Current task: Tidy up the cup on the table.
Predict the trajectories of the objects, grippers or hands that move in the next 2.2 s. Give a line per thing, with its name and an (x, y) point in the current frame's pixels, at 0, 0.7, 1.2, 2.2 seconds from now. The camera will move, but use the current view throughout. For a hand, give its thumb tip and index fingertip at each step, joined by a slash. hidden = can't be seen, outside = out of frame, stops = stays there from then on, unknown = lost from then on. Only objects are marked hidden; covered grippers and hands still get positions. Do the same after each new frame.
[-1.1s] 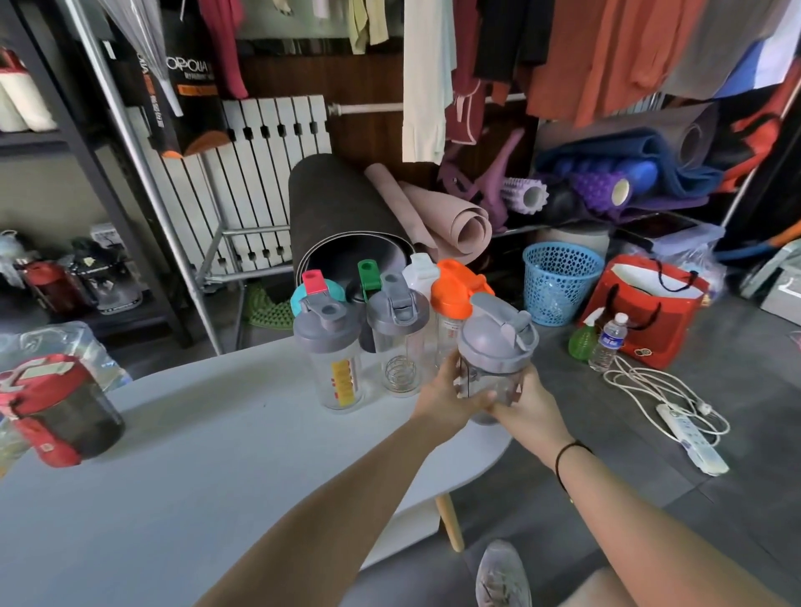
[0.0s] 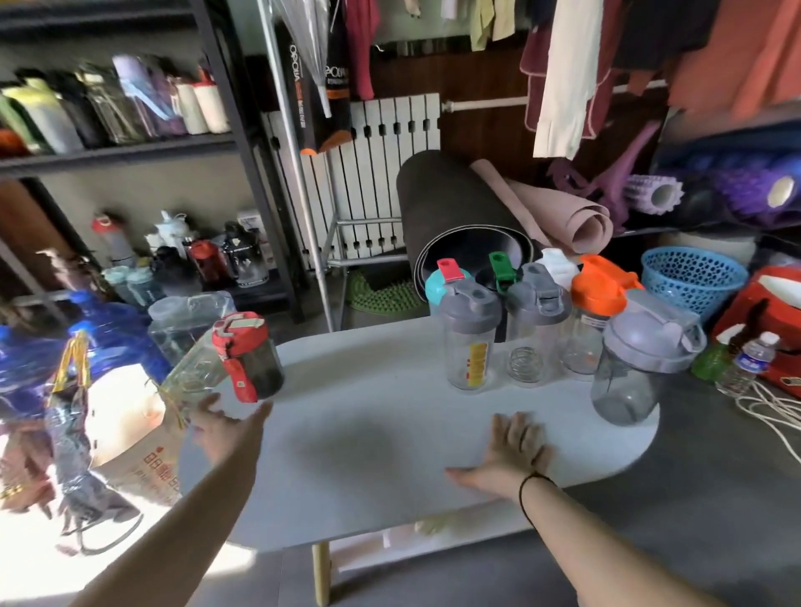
red-lidded dark cup: (249, 357) (284, 352) (440, 397) (554, 385)
left hand: (269, 400)/(218, 396) (310, 347)/(279, 334) (465, 415)/(424, 365) (576, 413)/(525, 351)
right hand: (445, 468)/(505, 410) (444, 475)/(503, 411) (457, 463)/(503, 411) (547, 457)/(566, 409)

